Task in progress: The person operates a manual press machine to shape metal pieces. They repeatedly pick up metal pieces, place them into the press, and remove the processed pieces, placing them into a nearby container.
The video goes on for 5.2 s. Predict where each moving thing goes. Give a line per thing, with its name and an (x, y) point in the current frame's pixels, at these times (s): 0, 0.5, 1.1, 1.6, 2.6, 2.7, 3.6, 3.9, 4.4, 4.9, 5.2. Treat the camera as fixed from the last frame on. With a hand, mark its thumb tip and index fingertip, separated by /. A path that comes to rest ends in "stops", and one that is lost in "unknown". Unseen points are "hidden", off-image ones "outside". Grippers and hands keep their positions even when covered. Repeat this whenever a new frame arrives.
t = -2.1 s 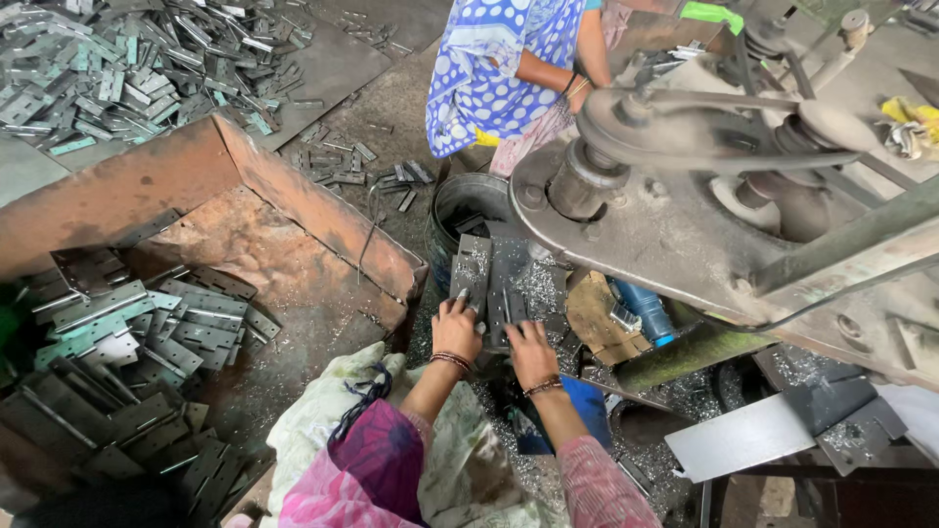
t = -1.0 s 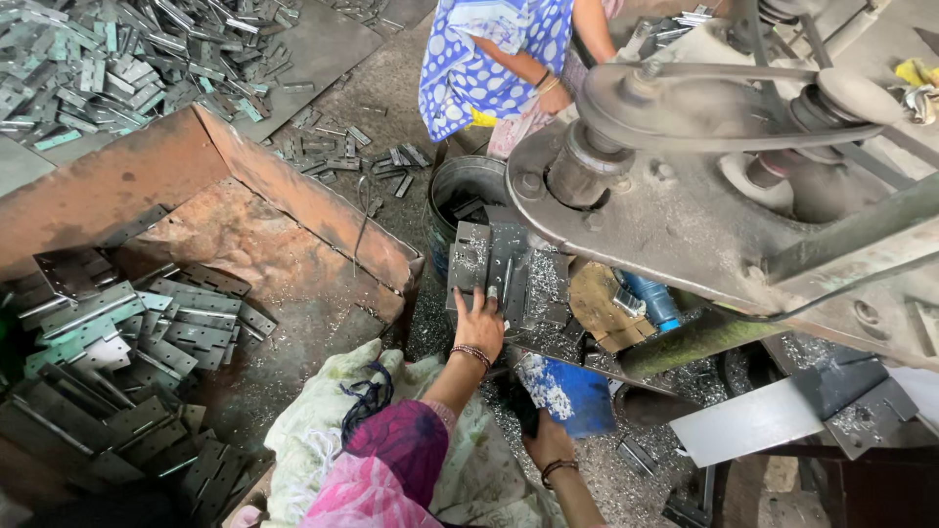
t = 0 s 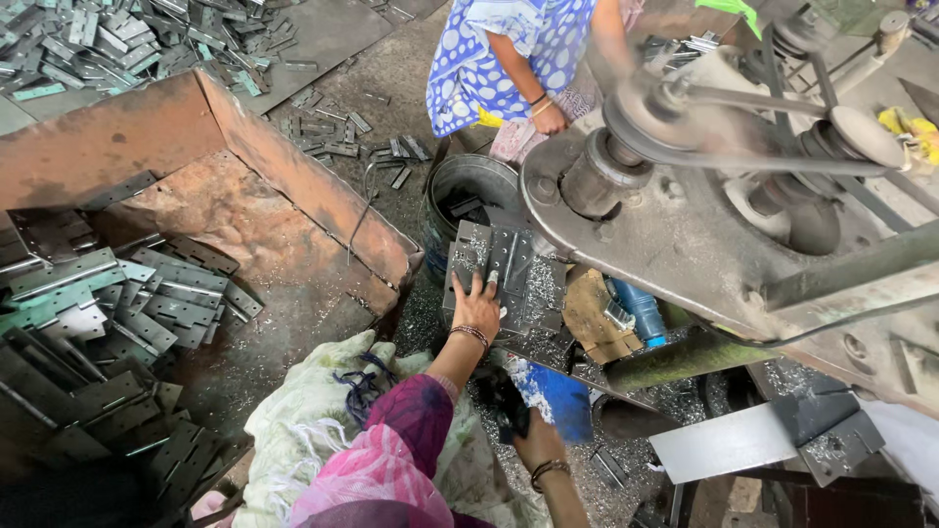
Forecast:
steel hinge: (511, 260) (510, 253) (510, 246) (528, 244) stops
steel hinge: hidden hidden hidden hidden (225, 400) (224, 396) (472, 276) (519, 301) (512, 289) stops
black-gripped machine lever: (506, 402) (504, 399) (506, 406) (504, 411) (553, 384) (552, 384) (522, 395) stops
left hand: (497, 307)/(491, 301) (493, 303)/(490, 293) (494, 295)/(489, 289) (489, 296)/(486, 288) (251, 408)/(251, 398) (250, 406)/(252, 396) (446, 307)/(460, 295) (510, 354)/(514, 349) (496, 331)/(489, 324) (498, 342)/(491, 322) (499, 330)/(493, 323)
right hand: (512, 432)/(528, 414) (514, 428)/(532, 408) (515, 433)/(532, 410) (500, 430)/(521, 405) (547, 411)/(567, 401) (547, 411)/(568, 398) (524, 426)/(541, 407) (532, 426)/(548, 406) (529, 432)/(541, 413) (529, 443)/(542, 419) (529, 432)/(542, 410)

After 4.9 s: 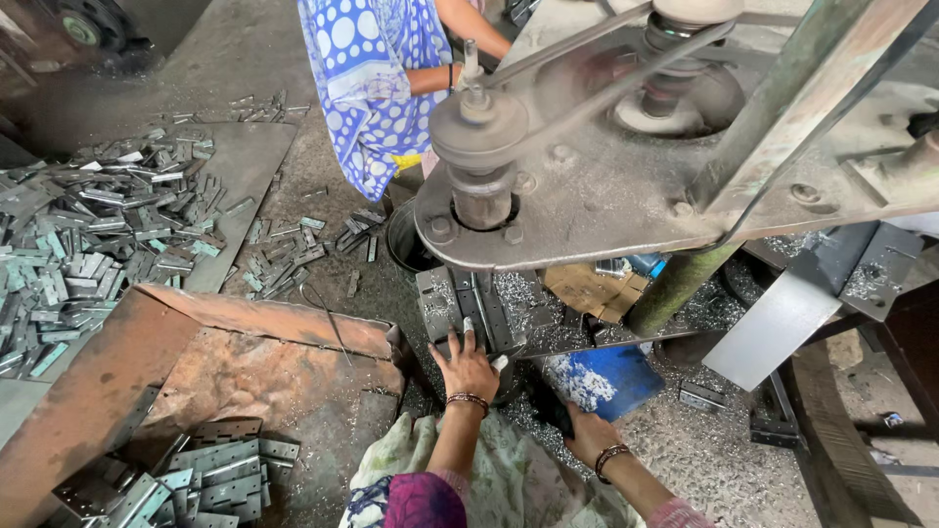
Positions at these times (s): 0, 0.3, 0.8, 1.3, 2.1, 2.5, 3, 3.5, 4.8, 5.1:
steel hinge: (481, 314) (481, 315) (482, 308) (482, 309) (476, 303) (470, 297) (467, 293) (467, 281) (474, 311) (474, 319)
black-gripped machine lever: (552, 408) (545, 405) (546, 408) (544, 415) (540, 414) (545, 412) (537, 410) (540, 414) (535, 398) (531, 405)
left hand: (491, 369)/(478, 352) (486, 357)/(480, 352) (488, 347)/(484, 348) (488, 355)/(482, 349) (487, 347)/(480, 346) (485, 332)/(476, 327) (477, 335)/(472, 329) (477, 327)/(472, 324) (489, 365)/(481, 362) (478, 365)/(474, 351)
right hand: (571, 443)/(573, 413) (565, 433)/(568, 405) (566, 435)/(569, 411) (557, 439)/(564, 415) (550, 435)/(556, 400) (556, 433)/(564, 406) (558, 432)/(563, 404) (552, 440)/(558, 404) (554, 420)/(561, 401) (550, 427)/(557, 404)

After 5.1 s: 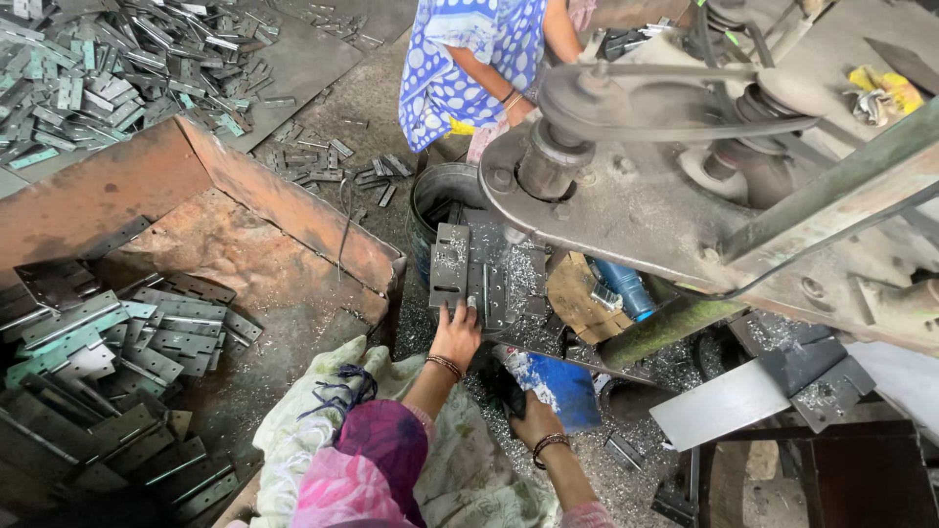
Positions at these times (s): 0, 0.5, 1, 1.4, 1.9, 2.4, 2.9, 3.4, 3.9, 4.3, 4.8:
steel hinge: (486, 293) (490, 298) (509, 302) (485, 292) (484, 284) (486, 281) (486, 281) (486, 280) (483, 274) (485, 264) (485, 260)
black-gripped machine lever: (505, 390) (528, 420) (528, 420) (528, 420) (504, 406) (503, 403) (506, 389) (501, 402) (499, 408) (509, 389) (497, 408)
left hand: (473, 335)/(473, 322) (478, 313)/(477, 305) (452, 283)/(453, 271) (480, 334)/(474, 323) (481, 317)/(476, 313) (483, 317)/(479, 312) (481, 319)/(477, 312) (481, 317)/(477, 311) (479, 313)/(474, 304) stops
right hand: (513, 418)/(526, 401) (523, 358)/(535, 344) (536, 327)/(542, 316) (506, 363)/(512, 334) (506, 427)/(523, 411) (510, 429)/(527, 413) (518, 424)/(531, 408) (507, 424)/(523, 408) (495, 429)/(514, 409) (514, 423)/(531, 408) (503, 429)/(519, 407)

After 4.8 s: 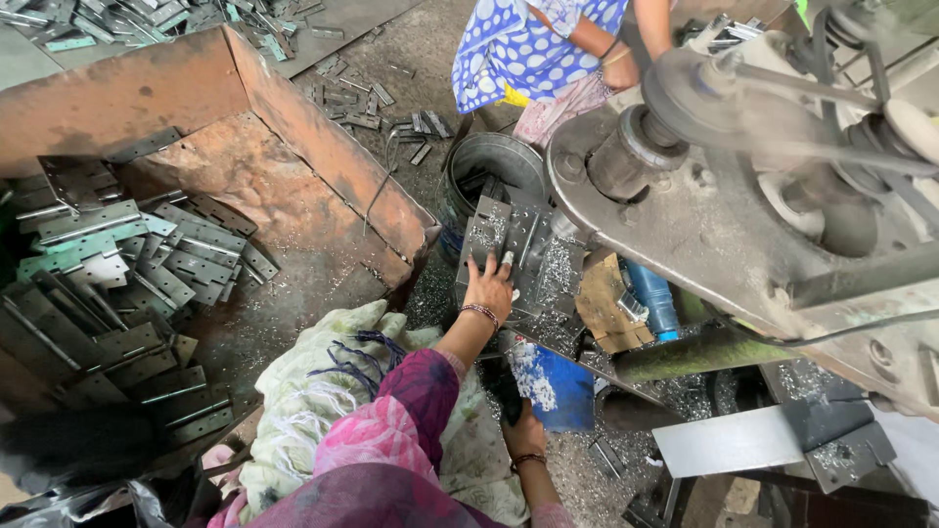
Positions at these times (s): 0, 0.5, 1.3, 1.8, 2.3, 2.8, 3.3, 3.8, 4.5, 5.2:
steel hinge: (527, 243) (536, 227) (550, 227) stops
steel hinge: (200, 421) (200, 421) (200, 421) (201, 366) (215, 337) (342, 268) (531, 290) (553, 277) (554, 287) (548, 269)
black-gripped machine lever: (505, 393) (508, 397) (551, 378) (552, 380) (550, 391) (543, 390) (536, 381) (539, 379) (531, 379) (519, 396)
left hand: (511, 292)/(507, 283) (517, 272)/(513, 262) (310, 328)/(311, 313) (263, 337)/(264, 336) (253, 347)/(261, 345) (335, 283)/(346, 273) (496, 259)/(497, 235) (515, 248)/(510, 231) (515, 327)/(514, 318) (508, 307)/(510, 302)
right hand: (506, 414)/(525, 395) (509, 415)/(530, 395) (546, 401)/(565, 393) (547, 405)/(566, 399) (544, 414)/(564, 402) (538, 415)/(558, 400) (531, 409)/(548, 394) (536, 406)/(550, 391) (530, 409)/(545, 394) (517, 416)/(535, 401)

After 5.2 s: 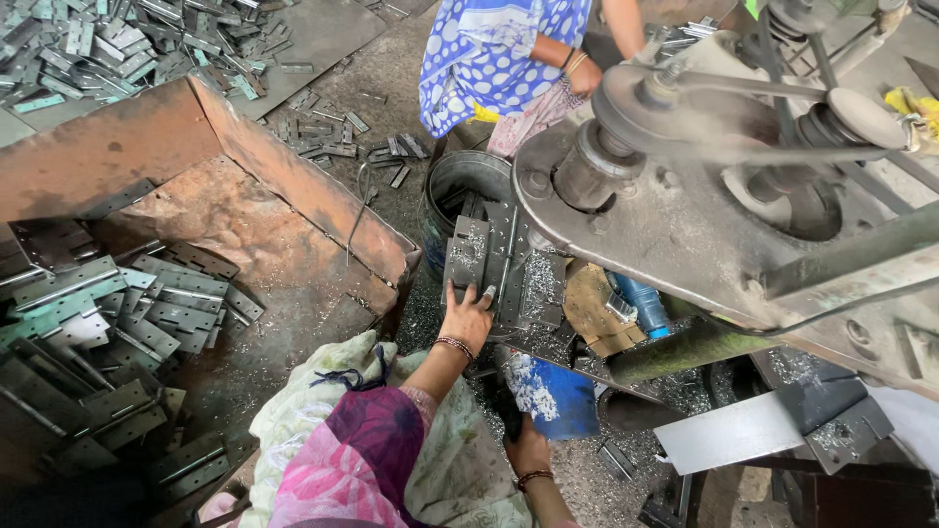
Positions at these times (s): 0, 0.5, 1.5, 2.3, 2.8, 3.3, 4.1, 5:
steel hinge: (503, 285) (499, 276) (502, 254) (500, 231) (507, 239) (509, 241) (503, 293) (505, 300)
black-gripped machine lever: (506, 409) (509, 396) (498, 407) (504, 399) (512, 408) (509, 405) (511, 390) (525, 411)
left hand: (484, 322)/(486, 316) (491, 310)/(485, 303) (487, 305)/(484, 296) (492, 280)/(488, 272) (493, 281)/(489, 273) (489, 283)/(488, 268) (487, 332)/(486, 322) (483, 314)/(482, 299)
right hand: (507, 430)/(524, 412) (513, 433)/(528, 413) (497, 429)/(515, 405) (502, 428)/(517, 408) (508, 430)/(526, 409) (509, 430)/(525, 411) (513, 416)/(528, 403) (517, 337)/(523, 319)

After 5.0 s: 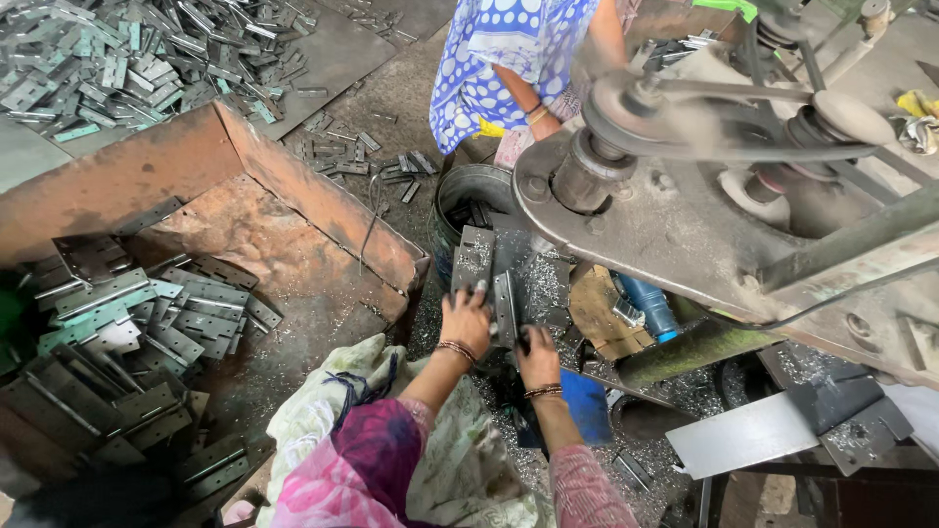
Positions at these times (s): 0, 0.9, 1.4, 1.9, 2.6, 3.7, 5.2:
steel hinge: (506, 308) (502, 293) (505, 294) (504, 291) (503, 278) (510, 257) (538, 243)
black-gripped machine lever: (528, 418) (523, 413) (519, 423) (513, 432) (511, 429) (520, 425) (560, 399)
left hand: (484, 322)/(484, 308) (497, 329)/(491, 316) (498, 333)/(491, 322) (497, 337)/(492, 326) (495, 333)/(487, 325) (497, 301)/(495, 291) (289, 410)/(288, 395)
right hand: (519, 345)/(524, 327) (529, 451)/(548, 412) (528, 458)/(544, 423) (514, 465)/(535, 431) (515, 463)/(534, 431) (530, 460)/(547, 433) (560, 434)/(584, 414)

